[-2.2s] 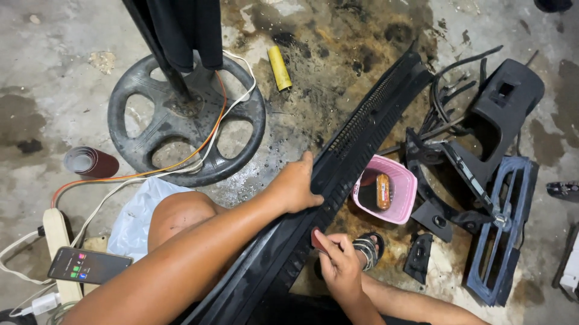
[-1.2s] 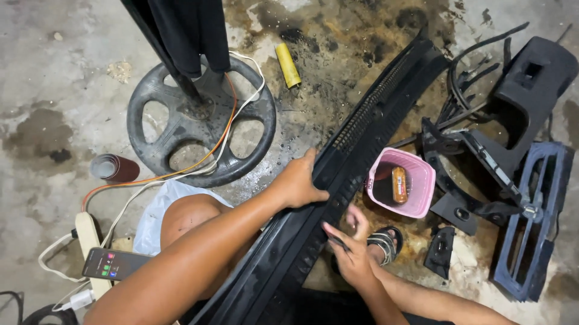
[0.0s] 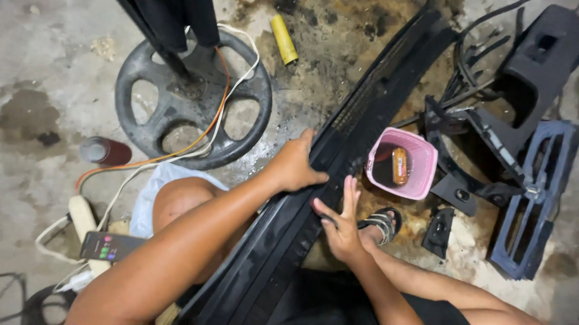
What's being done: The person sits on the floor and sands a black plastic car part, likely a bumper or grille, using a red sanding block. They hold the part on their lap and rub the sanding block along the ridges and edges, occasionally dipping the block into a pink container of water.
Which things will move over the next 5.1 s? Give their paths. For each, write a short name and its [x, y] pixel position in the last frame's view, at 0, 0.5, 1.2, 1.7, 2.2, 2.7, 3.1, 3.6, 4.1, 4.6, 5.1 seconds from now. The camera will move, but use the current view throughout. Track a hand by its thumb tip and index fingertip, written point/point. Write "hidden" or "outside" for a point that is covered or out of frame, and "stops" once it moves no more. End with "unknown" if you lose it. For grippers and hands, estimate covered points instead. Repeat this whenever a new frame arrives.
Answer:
folded red sandpaper block: [323, 214] [323, 216] [335, 223] [323, 223] [319, 223] [328, 240] [328, 238] [322, 234] [321, 232] [312, 235] [324, 245]
right hand: [327, 221]/[316, 206] [330, 221]/[318, 208] [336, 221]/[334, 200] [326, 229]/[317, 213] [321, 230]/[313, 215] [328, 245]/[322, 228] [326, 237]/[317, 222] [323, 237]/[314, 222] [323, 235]/[314, 220] [318, 245]/[309, 226] [321, 247]/[312, 233]

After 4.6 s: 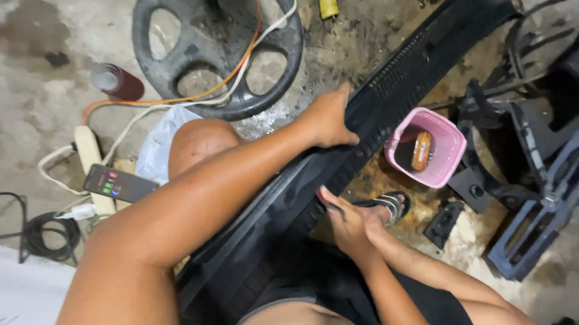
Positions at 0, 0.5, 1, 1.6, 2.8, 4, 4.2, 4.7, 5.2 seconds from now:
folded red sandpaper block: [328, 202] [340, 215] [334, 217] [334, 214] [319, 224] [416, 146] [425, 155] [338, 209] [336, 220]
right hand: [333, 213]/[327, 194] [336, 216]/[328, 201] [332, 219]/[326, 201] [337, 219]/[330, 200] [328, 232]/[321, 212] [411, 149]/[416, 142] [427, 156]/[430, 141] [329, 210]/[337, 207] [322, 213]/[328, 210]

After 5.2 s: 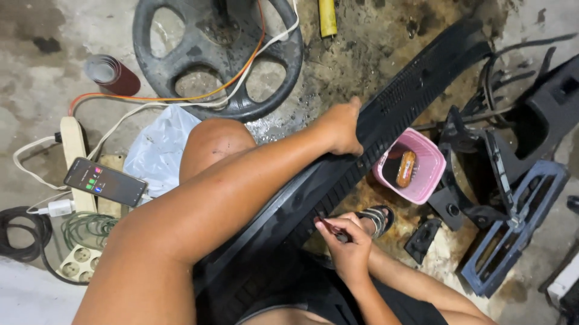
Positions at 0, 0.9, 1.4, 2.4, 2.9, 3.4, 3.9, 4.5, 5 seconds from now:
folded red sandpaper block: [331, 227] [327, 225] [337, 215] [332, 218] [332, 207] [335, 219] [331, 212] [332, 211] [337, 233]
right hand: [318, 220]/[324, 217] [318, 220]/[334, 232] [327, 206]/[338, 223] [322, 212]/[340, 226] [320, 204]/[335, 218] [325, 211]/[340, 226] [318, 209]/[335, 218] [315, 207]/[329, 212] [334, 232]/[338, 224]

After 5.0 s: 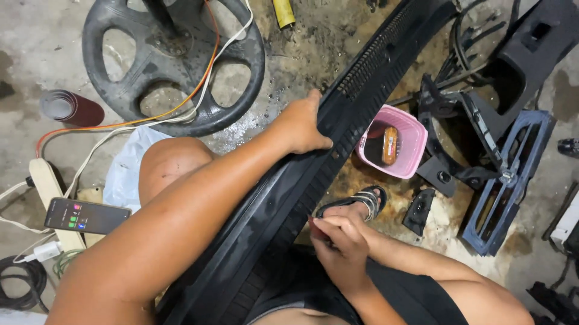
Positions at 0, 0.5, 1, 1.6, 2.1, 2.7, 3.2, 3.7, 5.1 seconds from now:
long black plastic car grille panel: [336, 133] [336, 134] [334, 134] [337, 133] [333, 131] [332, 131] [333, 126] [334, 121] [333, 125]
folded red sandpaper block: [318, 230] [305, 227] [300, 216] [309, 222] [309, 223] [304, 226] [301, 222] [310, 218] [310, 217]
left hand: [333, 147]/[318, 101] [332, 148]/[317, 101] [331, 147]/[317, 105] [332, 149]/[319, 108] [329, 147]/[316, 110] [330, 140]/[315, 103] [330, 134]/[314, 105] [335, 128]/[312, 95] [336, 136]/[311, 91]
right hand: [316, 229]/[317, 221] [303, 238]/[303, 219] [302, 227]/[299, 207] [304, 234]/[303, 210] [308, 227]/[301, 208] [306, 229]/[297, 212] [308, 228]/[298, 212] [317, 227]/[311, 208] [319, 225]/[308, 206]

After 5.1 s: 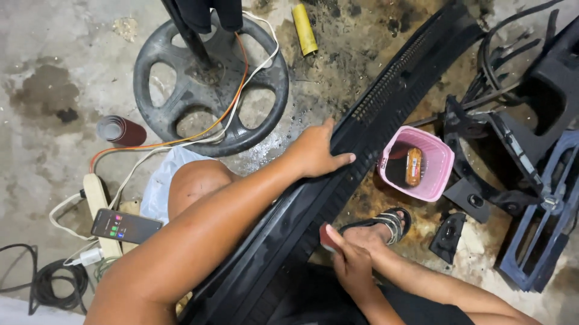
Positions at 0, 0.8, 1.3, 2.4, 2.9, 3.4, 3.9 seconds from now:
folded red sandpaper block: [328, 238] [335, 234] [335, 225] [323, 213] [330, 223] [420, 155] [411, 162]
left hand: [355, 159]/[331, 116] [354, 161]/[332, 118] [354, 163]/[334, 122] [352, 162]/[334, 135] [354, 160]/[335, 134] [357, 150]/[330, 135] [352, 162]/[342, 99]
right hand: [338, 246]/[327, 226] [329, 237]/[330, 237] [330, 224]/[334, 235] [317, 218]/[331, 221] [322, 227]/[334, 227] [410, 155]/[417, 155] [410, 162]/[408, 160]

